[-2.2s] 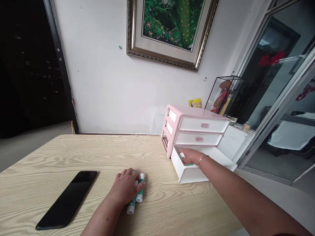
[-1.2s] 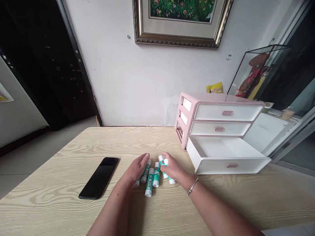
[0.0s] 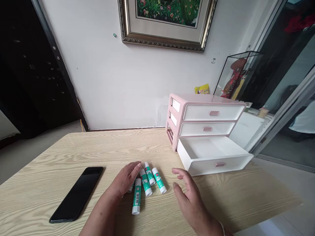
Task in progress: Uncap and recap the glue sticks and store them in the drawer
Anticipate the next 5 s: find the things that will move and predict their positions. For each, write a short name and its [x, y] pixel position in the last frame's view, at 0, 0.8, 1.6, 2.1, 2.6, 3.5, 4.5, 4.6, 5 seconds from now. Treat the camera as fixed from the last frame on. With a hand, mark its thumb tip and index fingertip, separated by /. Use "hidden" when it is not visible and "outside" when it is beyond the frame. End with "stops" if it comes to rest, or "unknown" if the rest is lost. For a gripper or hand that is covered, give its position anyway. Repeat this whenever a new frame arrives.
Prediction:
white plastic drawer with pink handle: [216, 157] [209, 152] [202, 144] stops
green and white glue stick: hidden hidden hidden [122, 194] [122, 194] [126, 187] [144, 173] [150, 173] [156, 180]
white glue stick cap: hidden hidden hidden hidden hidden [129, 172] [145, 164] [151, 167] [159, 167]
left hand: [141, 164]/[144, 168] [141, 165]/[144, 167] [142, 165]/[145, 169] [135, 159]/[137, 161] [135, 160]/[136, 163] [129, 177]/[125, 180] [142, 172]/[144, 165] [146, 176]/[149, 167] [160, 181]/[158, 179]
right hand: [178, 184]/[175, 172] [196, 167]/[199, 152] [190, 154]/[192, 142] [163, 162]/[163, 150] [158, 166]/[155, 161] [159, 164]/[156, 161] [160, 160]/[154, 161] [160, 162]/[153, 162] [158, 164]/[152, 165]

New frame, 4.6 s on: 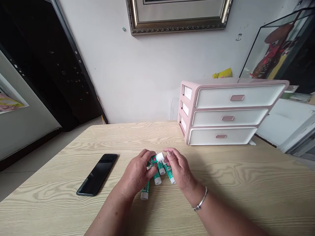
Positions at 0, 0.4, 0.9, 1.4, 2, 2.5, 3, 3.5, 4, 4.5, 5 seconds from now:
green and white glue stick: [154, 160] [160, 167] [150, 177] [120, 166] [116, 168] [113, 177] stops
green and white glue stick: [138, 167] [138, 167] [138, 167] [138, 167] [138, 167] [142, 164] [140, 164] [163, 170] [163, 177] [165, 178] [145, 186]
white glue stick cap: [160, 157] [168, 157] [178, 158] hidden hidden [179, 157] hidden hidden hidden hidden [180, 160]
white glue stick cap: [143, 158] [143, 158] [143, 158] [143, 158] [143, 158] [144, 158] [144, 158] [169, 167] [177, 164] [186, 160] [195, 157]
left hand: [155, 165]/[158, 157] [169, 171]/[167, 169] [166, 168]/[164, 174] [127, 162]/[124, 165] [114, 167]/[116, 162] [144, 162]/[141, 161] [142, 162]/[140, 163] [166, 174]/[169, 164] [171, 176]/[171, 181] [169, 179]/[165, 188] [145, 173]/[151, 184]
right hand: [168, 152]/[162, 152] [167, 155]/[162, 155] [181, 150]/[174, 148] [180, 148]/[179, 148] [176, 153]/[175, 153] [178, 158]/[177, 153] [174, 153]/[173, 152] [166, 155]/[163, 160] [170, 160]/[161, 161] [168, 166]/[162, 170] [192, 149]/[185, 152]

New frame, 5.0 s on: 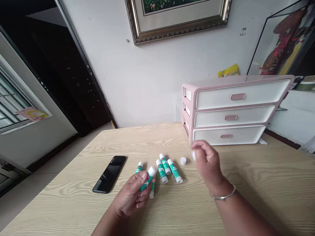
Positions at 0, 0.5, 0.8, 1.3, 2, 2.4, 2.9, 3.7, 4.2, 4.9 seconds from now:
green and white glue stick: [139, 169] hidden hidden hidden [122, 168] [120, 172] stops
green and white glue stick: [147, 180] [141, 168] [139, 166] [127, 170] stops
green and white glue stick: [153, 188] [153, 188] [153, 188] [153, 188] [153, 188] [153, 188] [149, 175] [168, 168] [168, 173] [133, 174]
white glue stick cap: [194, 155] hidden hidden hidden hidden hidden hidden [190, 163] stops
white glue stick cap: [154, 170] [154, 170] [154, 170] [154, 170] [154, 170] [154, 170] [153, 170] [169, 164] [182, 160] hidden
left hand: [149, 171]/[156, 181] [142, 168]/[139, 169] [140, 168]/[137, 167] [122, 174]/[123, 171] [125, 171]/[120, 171] [149, 173]/[144, 176] [150, 177]/[148, 179] [173, 174]/[171, 168] [167, 178]/[168, 190] [131, 175]/[128, 173]
right hand: [193, 149]/[186, 152] [184, 149]/[178, 150] [181, 152]/[176, 153] [181, 151]/[176, 153] [180, 151]/[175, 154] [186, 146]/[185, 144] [189, 157]/[188, 158] [169, 158]/[166, 162] [184, 150]/[178, 151] [194, 153]/[192, 151]

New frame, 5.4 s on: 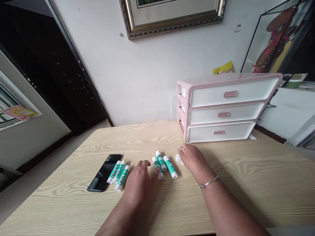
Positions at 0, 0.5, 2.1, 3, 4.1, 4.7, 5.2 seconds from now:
green and white glue stick: [157, 168] [153, 163] [158, 193] [131, 173] [129, 178] stops
green and white glue stick: [161, 161] [161, 161] [161, 161] [161, 161] [162, 158] [163, 166] [155, 176]
white glue stick cap: [155, 159] [154, 159] hidden hidden hidden hidden [190, 158]
white glue stick cap: [158, 153] [158, 153] [158, 153] [158, 153] [167, 152] [179, 149] [188, 146]
left hand: [156, 168]/[150, 166] [151, 166]/[151, 162] [157, 184]/[162, 197] [132, 173]/[130, 170] [162, 163]/[161, 159] [172, 169]/[171, 168] [162, 174]/[163, 181]
right hand: [181, 149]/[180, 149] [176, 149]/[173, 151] unknown

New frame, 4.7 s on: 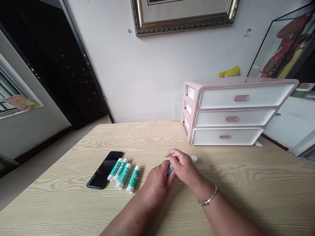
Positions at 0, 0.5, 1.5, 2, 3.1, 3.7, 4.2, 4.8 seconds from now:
green and white glue stick: [133, 179] [133, 179] [133, 179] [133, 179] [133, 179] [133, 179] [133, 179] [134, 172]
green and white glue stick: [170, 168] [162, 178] [154, 176] [148, 175] [148, 175] [148, 175] [148, 175] [142, 171]
green and white glue stick: [180, 167] [180, 167] [180, 167] [175, 163] [168, 172] [158, 171] [154, 171] [150, 175]
white glue stick cap: [184, 151] [194, 149] [196, 154] [197, 157] stops
white glue stick cap: [175, 158] [175, 158] [175, 158] [172, 159] hidden [200, 145] [201, 150] [202, 155]
left hand: [176, 171]/[174, 170] [166, 175]/[166, 183] [143, 171]/[143, 168] [168, 169]/[168, 172] [175, 174]/[176, 176] [162, 170]/[160, 170] [155, 174]/[153, 171] [137, 163]/[137, 161]
right hand: [171, 157]/[166, 158] [192, 144]/[185, 144] [183, 150]/[183, 150] [174, 162]/[170, 158] [170, 160]/[163, 159] [198, 144]/[198, 145] [203, 158]/[200, 155] [193, 147]/[190, 144]

